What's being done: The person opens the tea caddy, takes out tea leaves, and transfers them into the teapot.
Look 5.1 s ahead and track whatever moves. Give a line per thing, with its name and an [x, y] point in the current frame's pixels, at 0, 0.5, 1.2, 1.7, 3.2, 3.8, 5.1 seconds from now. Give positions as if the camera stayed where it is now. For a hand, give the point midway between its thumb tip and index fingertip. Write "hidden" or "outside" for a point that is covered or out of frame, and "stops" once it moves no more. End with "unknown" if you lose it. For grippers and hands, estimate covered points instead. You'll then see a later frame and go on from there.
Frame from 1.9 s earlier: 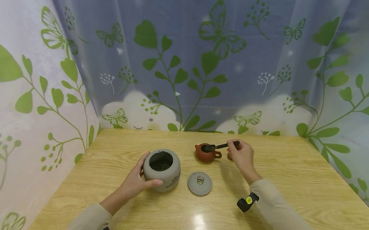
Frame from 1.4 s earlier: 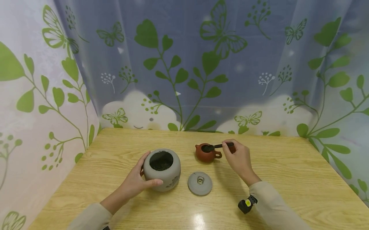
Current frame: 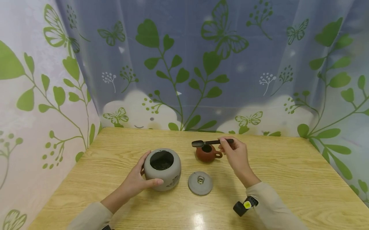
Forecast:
black tea scoop: [212, 142] [193, 146] [171, 153] [171, 155] [175, 156] [179, 152] [219, 143]
right hand: [218, 137] [200, 140] [174, 148] [171, 151] [179, 148] [186, 144] [225, 137]

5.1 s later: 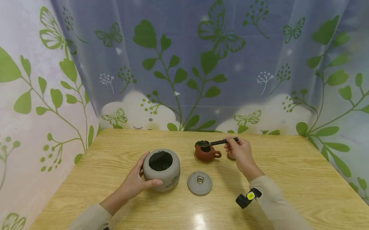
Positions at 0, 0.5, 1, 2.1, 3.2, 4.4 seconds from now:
black tea scoop: [218, 142] [223, 145] [222, 144] [218, 141] [220, 142] [237, 174]
right hand: [223, 137] [229, 140] [226, 138] [220, 135] [222, 136] [241, 168]

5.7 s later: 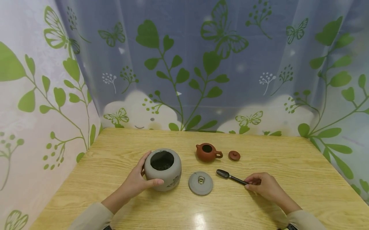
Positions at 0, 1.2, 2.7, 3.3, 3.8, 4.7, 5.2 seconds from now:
small red clay teapot lid: [234, 156] [234, 156] [234, 156] [234, 155] [233, 155] [219, 144] [208, 145]
left hand: [158, 162] [162, 152] [204, 147] stops
right hand: [241, 181] [240, 167] [231, 150] [230, 151] [230, 151] [217, 141] [207, 142]

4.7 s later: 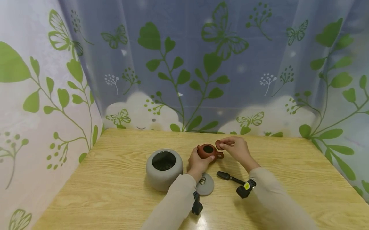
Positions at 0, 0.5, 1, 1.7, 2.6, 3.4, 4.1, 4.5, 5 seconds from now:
small red clay teapot lid: [220, 145] [209, 146] [208, 148] stops
left hand: [205, 149] [205, 149] [205, 149] [206, 149] [200, 143] [189, 131] [160, 155] [159, 162] [160, 162]
right hand: [218, 141] [208, 142] [206, 144] [205, 145] [216, 140] [211, 162] [199, 175] [198, 179] [199, 180]

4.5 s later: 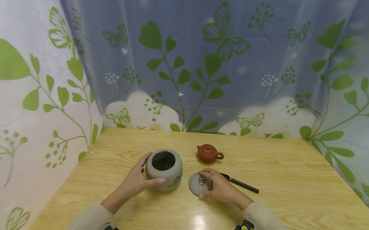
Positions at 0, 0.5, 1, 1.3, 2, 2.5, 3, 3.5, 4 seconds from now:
grey tea caddy lid with metal ring: [201, 184] [201, 184] [201, 184] [201, 179] [193, 166] [177, 160] [164, 160] stops
right hand: [198, 179] [198, 180] [198, 180] [199, 176] [192, 163] [177, 157] [165, 157] stops

